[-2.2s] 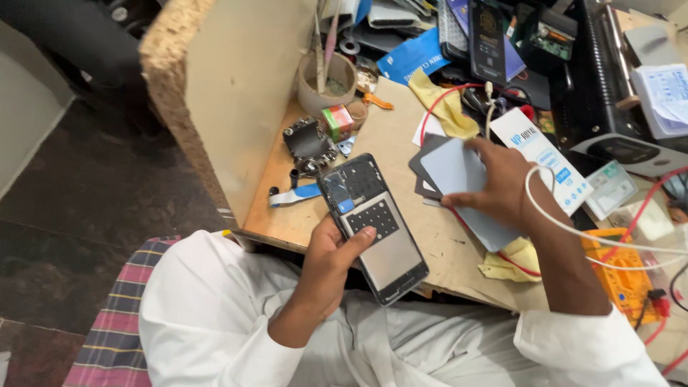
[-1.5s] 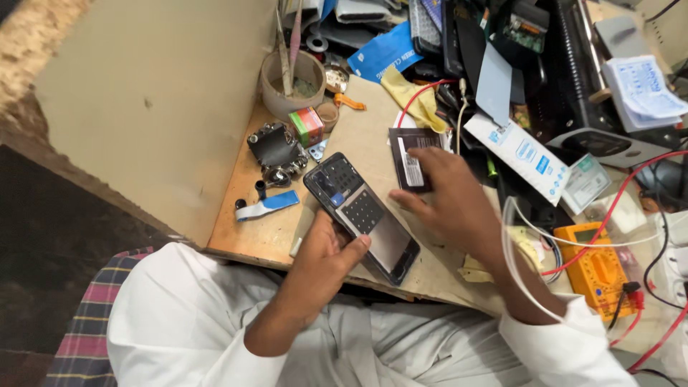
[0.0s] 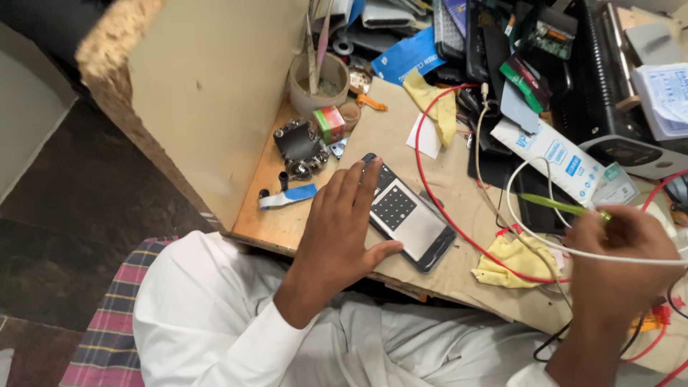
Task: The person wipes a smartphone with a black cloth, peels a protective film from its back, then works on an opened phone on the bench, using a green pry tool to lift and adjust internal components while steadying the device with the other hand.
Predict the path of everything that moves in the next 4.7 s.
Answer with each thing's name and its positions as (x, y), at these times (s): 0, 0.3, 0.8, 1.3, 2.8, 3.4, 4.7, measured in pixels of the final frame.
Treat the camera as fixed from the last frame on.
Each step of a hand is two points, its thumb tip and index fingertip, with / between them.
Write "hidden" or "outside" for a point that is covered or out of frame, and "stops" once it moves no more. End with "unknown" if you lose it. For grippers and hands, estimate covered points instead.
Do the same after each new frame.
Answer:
opened black smartphone: (406, 214) (423, 225) (427, 233) stops
green screwdriver-like pry tool: (564, 206) (635, 362) (434, 168) (440, 172) (437, 171) stops
left hand: (401, 249)/(373, 160) (410, 253)/(379, 176) (390, 242)/(368, 176) (389, 244)/(370, 179) (387, 244)/(370, 180) (386, 244)/(370, 182) (394, 191)/(401, 185)
right hand: (587, 218)/(592, 215) (643, 312)/(649, 306) (447, 155)/(458, 151) (455, 153)/(465, 154) (449, 153)/(462, 154) (441, 156)/(477, 161) (434, 177)/(424, 160)

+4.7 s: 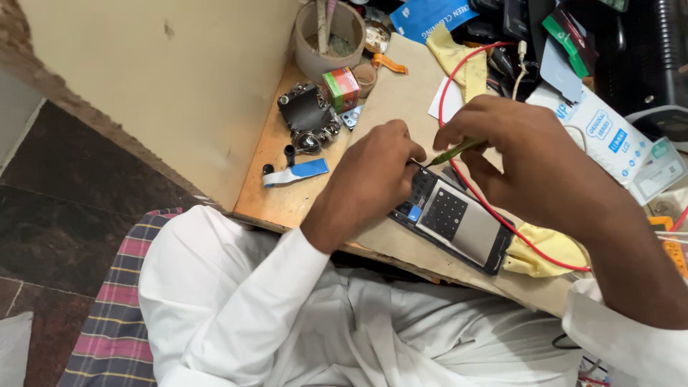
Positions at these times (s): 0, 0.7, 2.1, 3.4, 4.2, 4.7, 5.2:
green screwdriver-like pry tool: (460, 148) (488, 161) (471, 163) (484, 178) (439, 165) (432, 161) (439, 158)
left hand: (412, 167)/(420, 160) (409, 168)/(410, 166) (409, 171)/(411, 160) (393, 201)/(408, 144) (390, 222)/(400, 138) (390, 221)/(400, 148) (390, 221)/(400, 154)
right hand: (462, 153)/(450, 133) (478, 166)/(479, 143) (465, 166)/(469, 147) (474, 179)/(480, 155) (429, 159)/(440, 144) (427, 162)/(425, 130) (435, 169)/(427, 143)

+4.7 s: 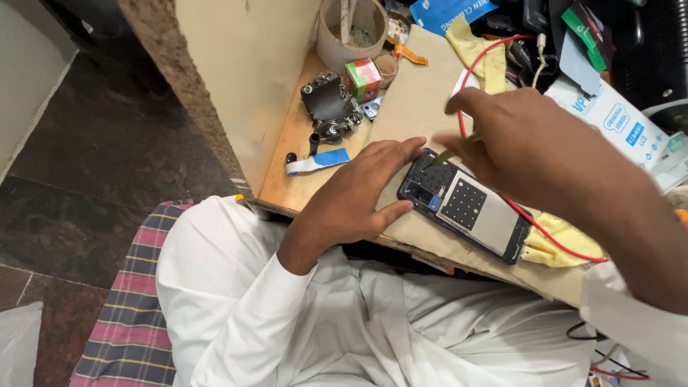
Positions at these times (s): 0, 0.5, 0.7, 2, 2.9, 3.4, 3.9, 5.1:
green screwdriver-like pry tool: (454, 151) (461, 147) (457, 149) (488, 133) (463, 162) (519, 154) (506, 167) (493, 170)
left hand: (410, 210)/(422, 138) (410, 209)/(422, 144) (410, 210)/(424, 144) (409, 164)/(418, 147) (400, 200)/(426, 143) (431, 170)/(437, 135) (415, 220)/(446, 119) (418, 218)/(444, 136)
right hand: (449, 152)/(447, 120) (457, 158)/(449, 133) (465, 157)/(449, 136) (475, 138)/(477, 133) (458, 159)/(458, 132) (510, 147)/(517, 124) (495, 164)/(498, 139) (483, 182)/(482, 158)

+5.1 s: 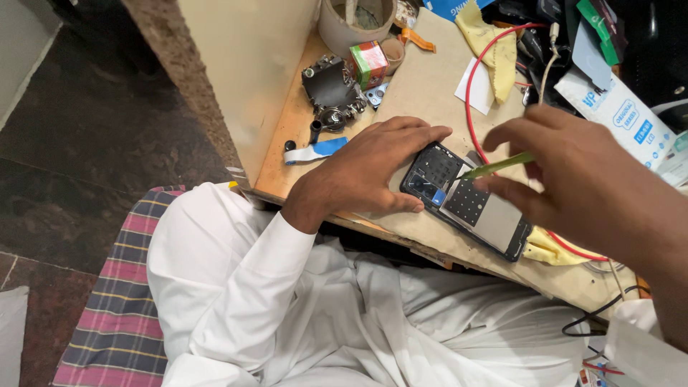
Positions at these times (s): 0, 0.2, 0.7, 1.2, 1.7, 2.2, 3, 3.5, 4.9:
opened black smartphone: (467, 201) (467, 201) (466, 201) (467, 203) (462, 201) (472, 204) (465, 203) (459, 201) (419, 186)
green screwdriver-like pry tool: (499, 166) (492, 167) (493, 168) (518, 169) (468, 172) (560, 211) (515, 208) (474, 177) hidden
small black and blue camera cover: (428, 191) (428, 191) (428, 191) (428, 191) (428, 191) (431, 165) (436, 128) stops
left hand: (418, 213)/(449, 129) (417, 213)/(449, 131) (416, 214)/(449, 139) (415, 211)/(450, 142) (396, 199)/(437, 125) (424, 196)/(431, 192) (437, 144)/(449, 107) (407, 202)/(428, 146) (403, 196)/(419, 172)
right hand: (488, 178)/(488, 153) (500, 174)/(492, 156) (489, 169)/(488, 150) (510, 178)/(517, 155) (461, 175)/(464, 152) (561, 204)/(570, 199) (511, 199)/(520, 181) (466, 174)/(468, 153) (428, 183)/(416, 158)

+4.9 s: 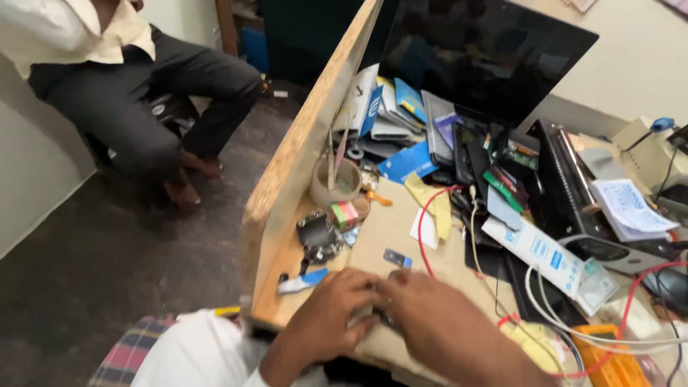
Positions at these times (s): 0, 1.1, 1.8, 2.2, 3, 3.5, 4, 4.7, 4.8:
opened black smartphone: (389, 314) (427, 336) (427, 330) stops
green screwdriver-like pry tool: hidden (403, 304) (429, 302) (426, 302) (406, 312) (424, 297) (431, 298) (426, 314) (426, 314)
right hand: (395, 311)/(383, 290) (411, 311)/(395, 290) (428, 307)/(422, 287) (425, 307)/(420, 285) (413, 310)/(420, 302) (414, 310)/(410, 282) (424, 307)/(419, 290) (424, 314)/(417, 293) (419, 315)/(412, 291)

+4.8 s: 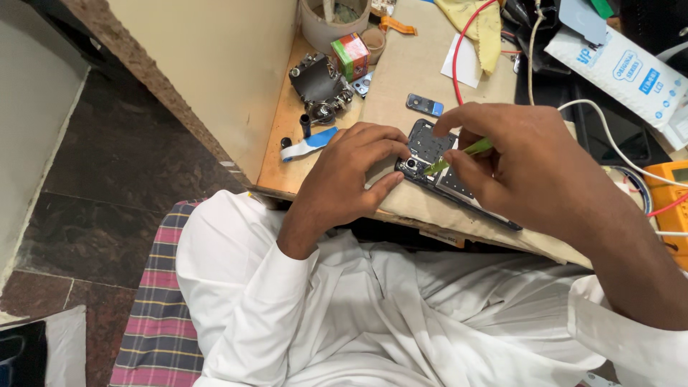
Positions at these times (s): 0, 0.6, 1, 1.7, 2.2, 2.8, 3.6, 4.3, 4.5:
opened black smartphone: (459, 177) (444, 175) (416, 140) (468, 180) (450, 168) (449, 174) (459, 175) stops
green screwdriver-like pry tool: (459, 156) (442, 158) hidden hidden (449, 155) (443, 157) (474, 160) (465, 159) (462, 161)
left hand: (400, 183)/(403, 157) (400, 183)/(403, 157) (391, 183)/(397, 154) (387, 170)/(390, 152) (405, 168)/(394, 134) (405, 189)/(414, 155) (403, 186)/(410, 158) (403, 184)/(409, 153) (403, 184)/(409, 150)
right hand: (451, 158)/(442, 131) (434, 159)/(430, 134) (431, 182)/(424, 166) (361, 159)/(407, 123) (447, 161)/(436, 111) (443, 170)/(420, 139) (484, 170)/(465, 133) (468, 168)/(452, 133) (460, 165)/(450, 133)

